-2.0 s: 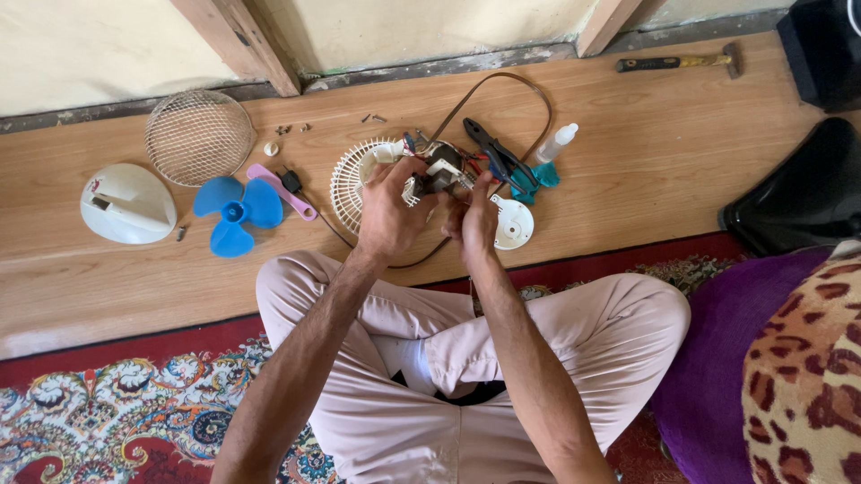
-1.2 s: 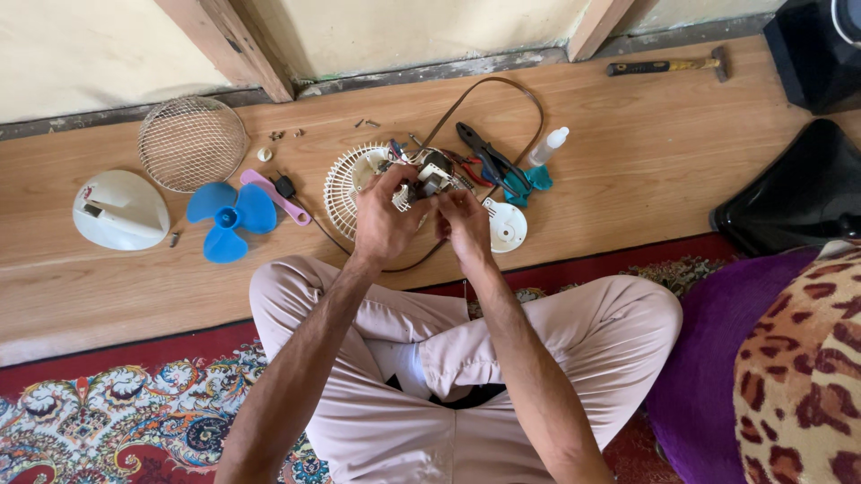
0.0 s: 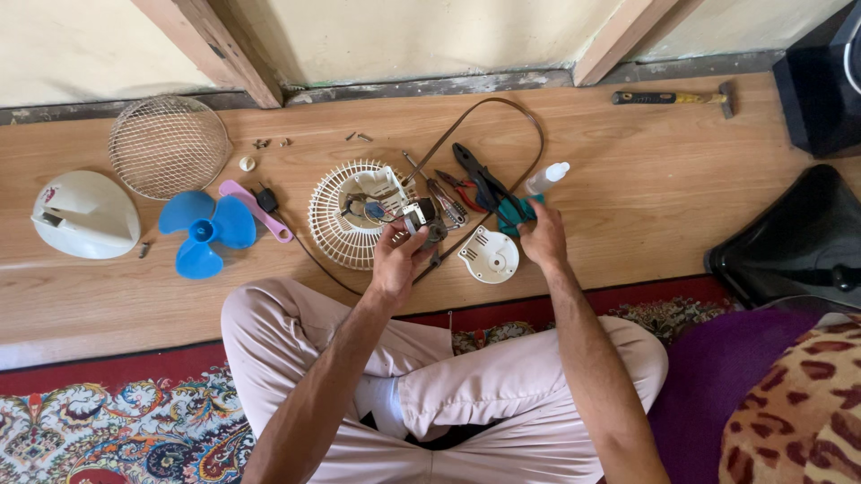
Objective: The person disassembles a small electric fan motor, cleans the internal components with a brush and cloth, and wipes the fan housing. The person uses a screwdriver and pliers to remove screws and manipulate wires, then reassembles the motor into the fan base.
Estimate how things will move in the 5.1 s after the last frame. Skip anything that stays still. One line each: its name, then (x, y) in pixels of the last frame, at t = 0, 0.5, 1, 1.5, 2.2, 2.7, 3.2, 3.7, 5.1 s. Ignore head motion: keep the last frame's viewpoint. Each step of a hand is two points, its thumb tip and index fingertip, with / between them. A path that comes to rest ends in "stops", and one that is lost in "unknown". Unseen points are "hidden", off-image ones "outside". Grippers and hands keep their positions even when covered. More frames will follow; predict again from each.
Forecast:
small metal fan motor: (421, 221) (422, 217) (418, 215) (396, 230) (371, 227) (381, 239) (371, 238) (372, 241) (377, 245)
teal cloth: (517, 212) (518, 229) (488, 216) (407, 225) (392, 202) (382, 226) (386, 221) (384, 235) (424, 231)
left hand: (422, 231)/(416, 226) (408, 214)/(417, 218) (404, 212)/(413, 214) (393, 226)/(397, 222) (383, 227)/(380, 245) (375, 235)/(382, 249) (372, 234)/(372, 250) (364, 239)/(374, 247) (362, 233)/(380, 241)
right hand: (519, 225)/(529, 200) (524, 222)/(533, 226) (502, 215)/(503, 204) (405, 219)/(421, 216) (397, 182)/(411, 187) (377, 235)/(388, 213) (390, 222)/(400, 222) (373, 243)/(377, 236) (420, 235)/(420, 226)

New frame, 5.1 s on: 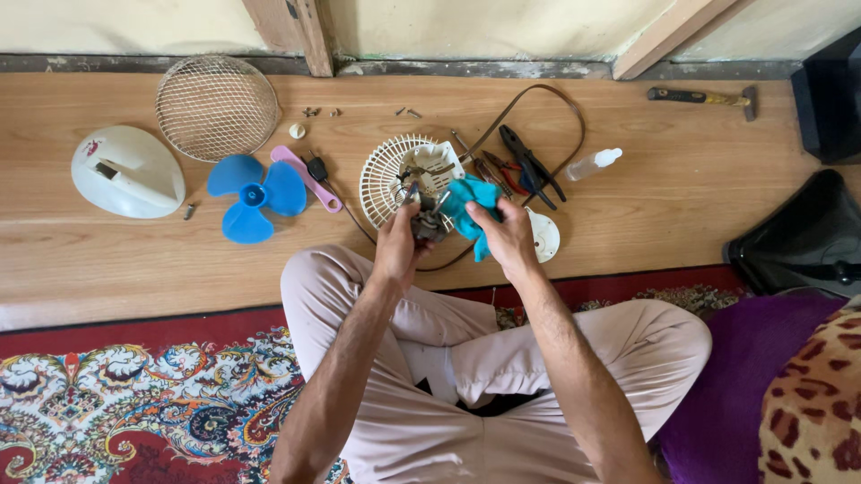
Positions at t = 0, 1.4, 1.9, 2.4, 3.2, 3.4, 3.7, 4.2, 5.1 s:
small metal fan motor: (424, 218) (412, 191) (417, 185) (423, 173) (424, 173) (425, 175) (427, 176) (429, 184) (434, 190)
teal cloth: (471, 206) (469, 243) stops
red-handled pliers: (503, 168) (488, 162) (495, 162) (501, 158) (452, 167) (452, 171) (450, 174) (455, 174) (444, 175)
left hand: (411, 205)/(426, 214) (404, 188)/(413, 193) (408, 179)/(420, 183) (413, 165)/(425, 172) (424, 166)/(431, 177) (424, 166)/(431, 179) (423, 168)/(432, 180) (420, 166)/(433, 176) (422, 168)/(434, 183)
right hand: (471, 209)/(467, 201) (496, 179)/(499, 167) (496, 180)/(504, 171) (512, 175)/(509, 182) (455, 193)/(465, 206) (454, 197)/(462, 210) stops

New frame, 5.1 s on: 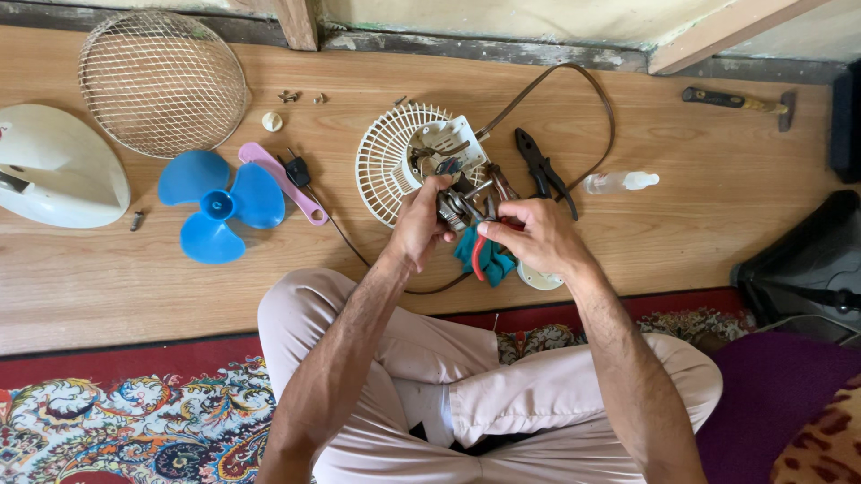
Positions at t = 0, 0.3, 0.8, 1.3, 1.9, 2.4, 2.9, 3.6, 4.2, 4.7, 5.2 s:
small metal fan motor: (455, 203) (453, 204) (453, 206) (456, 207) (457, 207) (457, 203) (460, 201) (461, 185) stops
red-handled pliers: (487, 227) (488, 226) (490, 227) (490, 230) (491, 229) (487, 230) (490, 228) (494, 226) (504, 221) stops
left hand: (443, 178)/(454, 192) (440, 175)/(456, 187) (445, 179)/(457, 195) (446, 181)/(460, 198) (446, 181)/(457, 198) (441, 179)/(459, 193) (441, 181)/(460, 188) (452, 184)/(460, 190) (461, 188)/(460, 190) (463, 192)/(461, 180) (471, 199)/(457, 199)
right hand: (482, 229)/(492, 234) (484, 227)/(496, 231) (488, 229)/(500, 235) (485, 233)/(495, 238) (488, 232)/(495, 235) (484, 232)/(491, 238) (488, 230)/(497, 236) (491, 229)/(507, 237) (498, 224)/(516, 234) (502, 221)/(516, 232) (507, 224)/(519, 236)

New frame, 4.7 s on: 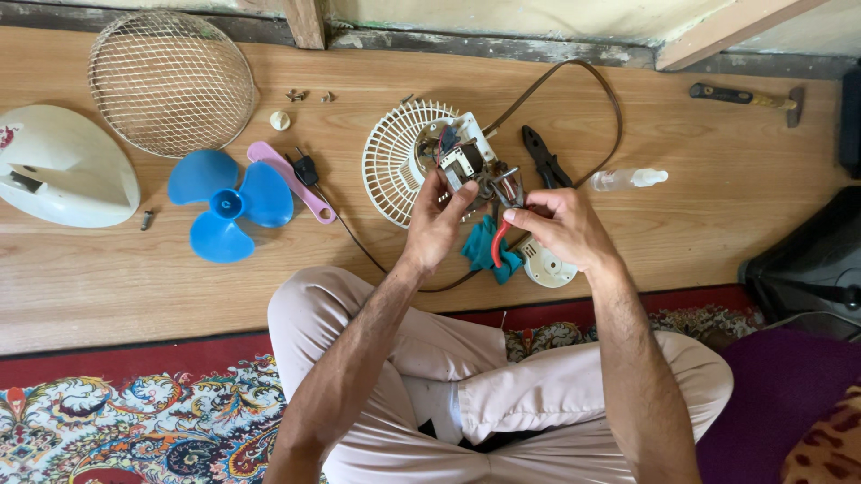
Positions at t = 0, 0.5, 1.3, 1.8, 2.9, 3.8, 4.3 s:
red-handled pliers: (510, 215) (514, 218) (508, 216) (507, 215) (506, 212) (531, 203) (511, 211)
left hand: (469, 187)/(467, 175) (477, 195)/(462, 195) (479, 203)/(465, 185) (481, 204)/(466, 181) (472, 192)/(456, 193) (452, 178)/(463, 174) (449, 178)/(461, 177)
right hand: (508, 216)/(521, 227) (512, 219)/(524, 232) (505, 216)/(514, 226) (505, 214)/(514, 226) (505, 211)/(516, 223) (535, 199)/(530, 208) (514, 205)/(512, 213)

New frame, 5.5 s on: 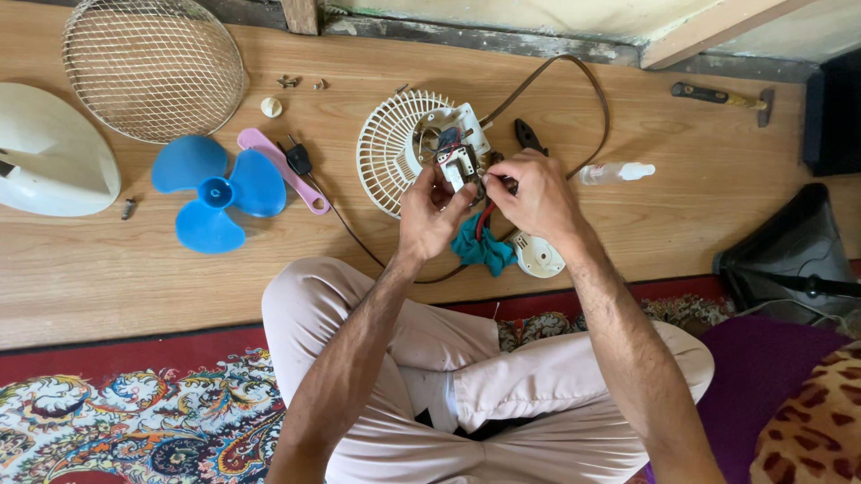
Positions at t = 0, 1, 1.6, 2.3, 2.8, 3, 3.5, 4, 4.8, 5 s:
small metal fan motor: (461, 171) (459, 168) (463, 165) (485, 170) (534, 176) (523, 167) (486, 149) (478, 141) stops
white plastic fan housing with rear grille: (420, 152) (420, 152) (420, 152) (420, 152) (410, 135) (399, 124) (383, 93) (391, 81) stops
left hand: (470, 187)/(456, 180) (462, 183)/(453, 181) (465, 186)/(453, 175) (491, 197)/(477, 178) (471, 216)/(462, 176) (458, 206)/(449, 163) (438, 184)/(424, 149) (442, 185)/(426, 152) stops
right hand: (487, 179)/(491, 174) (545, 145)/(521, 167) (496, 186)/(493, 171) (521, 175)/(516, 164) (566, 166)/(559, 160) (549, 160)/(544, 153) (504, 150)/(503, 144) (495, 143)/(495, 135) stops

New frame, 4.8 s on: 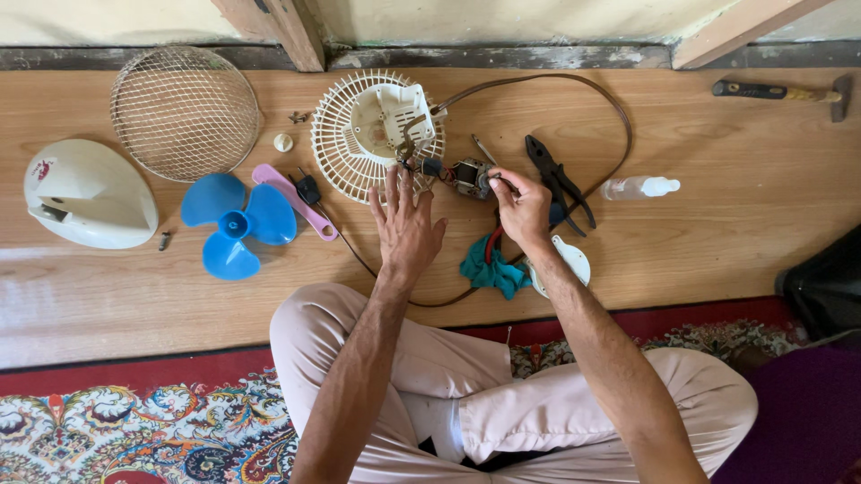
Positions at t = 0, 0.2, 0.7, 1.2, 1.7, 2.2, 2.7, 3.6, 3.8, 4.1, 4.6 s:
teal cloth: (492, 269) (492, 269) (492, 269) (481, 243) (485, 244) (499, 255) (517, 228) (513, 225) (517, 210) (524, 187) (467, 164)
left hand: (443, 223)/(427, 195) (444, 222)/(427, 195) (445, 231)/(433, 205) (476, 281)/(467, 247) (489, 271)/(481, 242) (499, 288)/(492, 271) (506, 275)/(499, 237) (511, 256)/(499, 248) (485, 223)/(468, 213) (479, 198)/(453, 177) (469, 199)/(446, 175)
right hand: (492, 180)/(492, 170) (490, 180)/(491, 168) (506, 197)/(506, 188) (492, 252)/(496, 238) (501, 255)/(485, 250) (523, 273)/(506, 262) (542, 233)/(542, 230) (523, 237)/(512, 225) (544, 205)/(533, 206) (544, 177)/(541, 167) (479, 176)/(483, 159)

